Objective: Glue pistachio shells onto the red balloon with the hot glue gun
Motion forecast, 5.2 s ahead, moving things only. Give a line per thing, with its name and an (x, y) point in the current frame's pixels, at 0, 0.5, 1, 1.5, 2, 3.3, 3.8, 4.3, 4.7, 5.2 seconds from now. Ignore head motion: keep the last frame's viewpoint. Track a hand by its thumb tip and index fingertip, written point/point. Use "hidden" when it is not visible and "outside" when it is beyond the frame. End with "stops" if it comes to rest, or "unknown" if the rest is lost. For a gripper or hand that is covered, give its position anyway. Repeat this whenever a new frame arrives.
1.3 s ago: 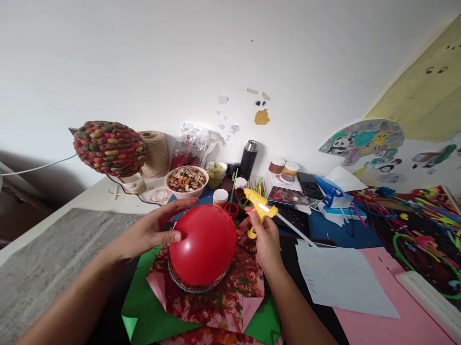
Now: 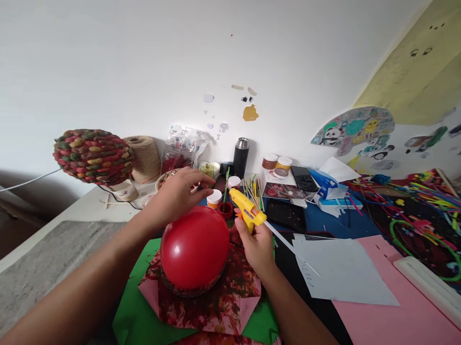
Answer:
yellow hot glue gun: (246, 208) (243, 208) (251, 202) (257, 199) (261, 198) (266, 199) (262, 202) (257, 204) (257, 205) (254, 205)
left hand: (214, 189)/(214, 187) (221, 183)/(216, 188) (196, 153)/(188, 178) (276, 279)/(279, 282) (248, 235)/(254, 228) (249, 263)/(260, 262) (159, 181)/(160, 184) (177, 183)/(179, 186) (181, 186)/(179, 186) (186, 181)/(177, 183)
right hand: (235, 217)/(235, 210) (234, 217)/(232, 214) (245, 206)/(240, 203) (256, 204)/(241, 205) (265, 202)/(245, 205) (267, 202)/(248, 206) (259, 205)/(245, 209) (254, 206)/(243, 213) (252, 207)/(241, 215) (250, 206)/(239, 214)

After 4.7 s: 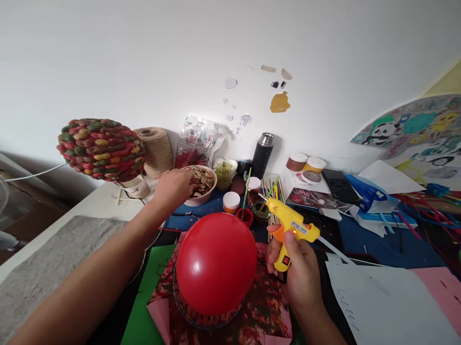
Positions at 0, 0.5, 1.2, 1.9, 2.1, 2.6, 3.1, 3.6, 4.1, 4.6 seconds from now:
yellow hot glue gun: (291, 224) (287, 223) (289, 217) (279, 210) (287, 211) (289, 219) (283, 223) stops
painted pistachio shell: hidden (192, 179) (193, 189) (192, 197) (203, 200) (231, 192) (236, 193) (237, 196) (239, 199) (239, 201)
left hand: (194, 186)/(192, 186) (201, 184)/(191, 185) (194, 196)/(192, 185) (188, 204)/(187, 192) (201, 201)/(199, 189) (233, 199)/(222, 188) (238, 196)/(227, 184) (239, 199)/(228, 187) (242, 202)/(232, 190) (243, 204)/(233, 192)
right hand: (288, 228)/(268, 231) (285, 227)/(264, 229) (289, 221)/(266, 223) (277, 216)/(255, 218) (287, 214)/(261, 217) (288, 229)/(256, 230) (281, 233)/(253, 239) (278, 235)/(256, 251) (278, 235)/(258, 254) (275, 236)/(262, 271)

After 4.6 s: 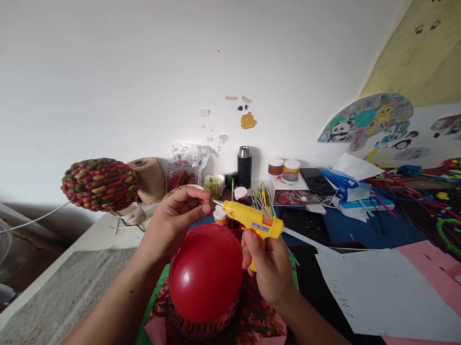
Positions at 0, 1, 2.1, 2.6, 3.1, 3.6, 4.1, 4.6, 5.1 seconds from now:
left hand: (213, 206)/(208, 198) (213, 207)/(208, 199) (211, 206)/(205, 199) (210, 205)/(204, 197) (208, 204)/(201, 196) stops

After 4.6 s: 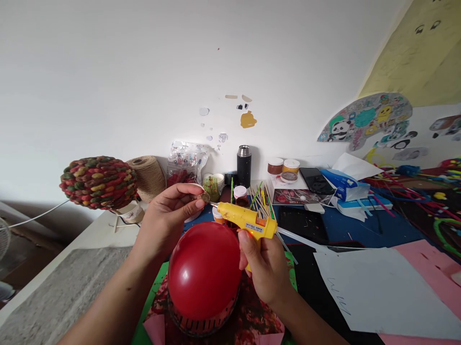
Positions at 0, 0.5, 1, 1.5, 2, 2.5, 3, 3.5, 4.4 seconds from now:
yellow hot glue gun: (247, 220) (246, 221) (244, 222) (270, 203) (268, 204) (263, 205) stops
painted pistachio shell: (205, 197) (205, 197) (201, 194) (87, 167) (146, 205) (195, 237) (203, 243) (204, 243) (206, 239)
left hand: (206, 202)/(198, 193) (206, 200)/(197, 192) (204, 197)/(195, 190) (103, 170)/(71, 166) (181, 223)/(184, 220) (196, 236)/(202, 241) (200, 241)/(211, 247) (198, 242)/(210, 247) (198, 237)/(208, 237)
right hand: (239, 229)/(242, 266) (240, 230)/(243, 268) (237, 229)/(238, 262) (270, 201)/(258, 221) (265, 203)/(254, 221) (260, 205)/(251, 224) (257, 207)/(249, 224) stops

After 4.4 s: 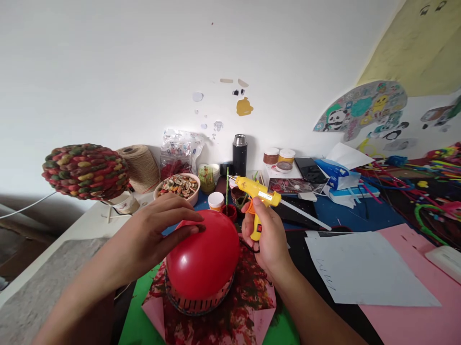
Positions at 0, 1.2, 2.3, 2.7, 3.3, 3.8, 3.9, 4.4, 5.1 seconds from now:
left hand: (193, 224)/(204, 224) (168, 182)/(172, 182) (167, 195)/(171, 195) (166, 190)/(169, 188) (171, 193)/(176, 194) (168, 186)/(172, 183) (169, 187)/(172, 184) (171, 183)/(168, 177) (172, 174)/(172, 168)

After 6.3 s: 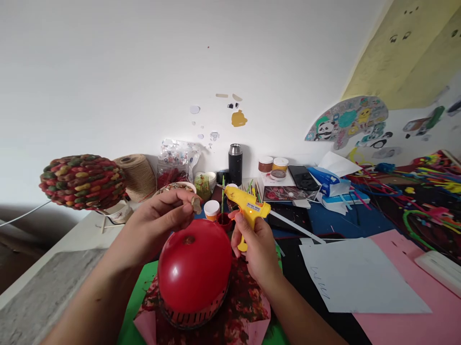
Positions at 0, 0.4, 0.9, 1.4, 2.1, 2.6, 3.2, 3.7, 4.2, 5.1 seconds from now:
yellow hot glue gun: (247, 205) (248, 207) (243, 211) (246, 211) (249, 213) (250, 217) (250, 217) (254, 209) (247, 213) (240, 216)
painted pistachio shell: (196, 204) (214, 227) (221, 230) (221, 233) (226, 233) (223, 226) (223, 228) (230, 226) (222, 233) (221, 224)
left hand: (199, 208)/(195, 206) (211, 230)/(214, 224) (222, 239)/(225, 226) (223, 238)/(226, 233) (221, 236)/(221, 236) (217, 230)/(217, 228) (213, 230)/(218, 230) (191, 208)/(187, 218) (204, 223)/(203, 225) (215, 224)/(218, 222)
right hand: (237, 209)/(228, 221) (235, 215)/(227, 222) (228, 224)/(225, 242) (230, 225)/(224, 235) (226, 221)/(226, 228) (225, 225)/(226, 227) (225, 222)/(227, 227) (231, 216)/(230, 225) (223, 221)/(226, 231) (218, 228)/(219, 242)

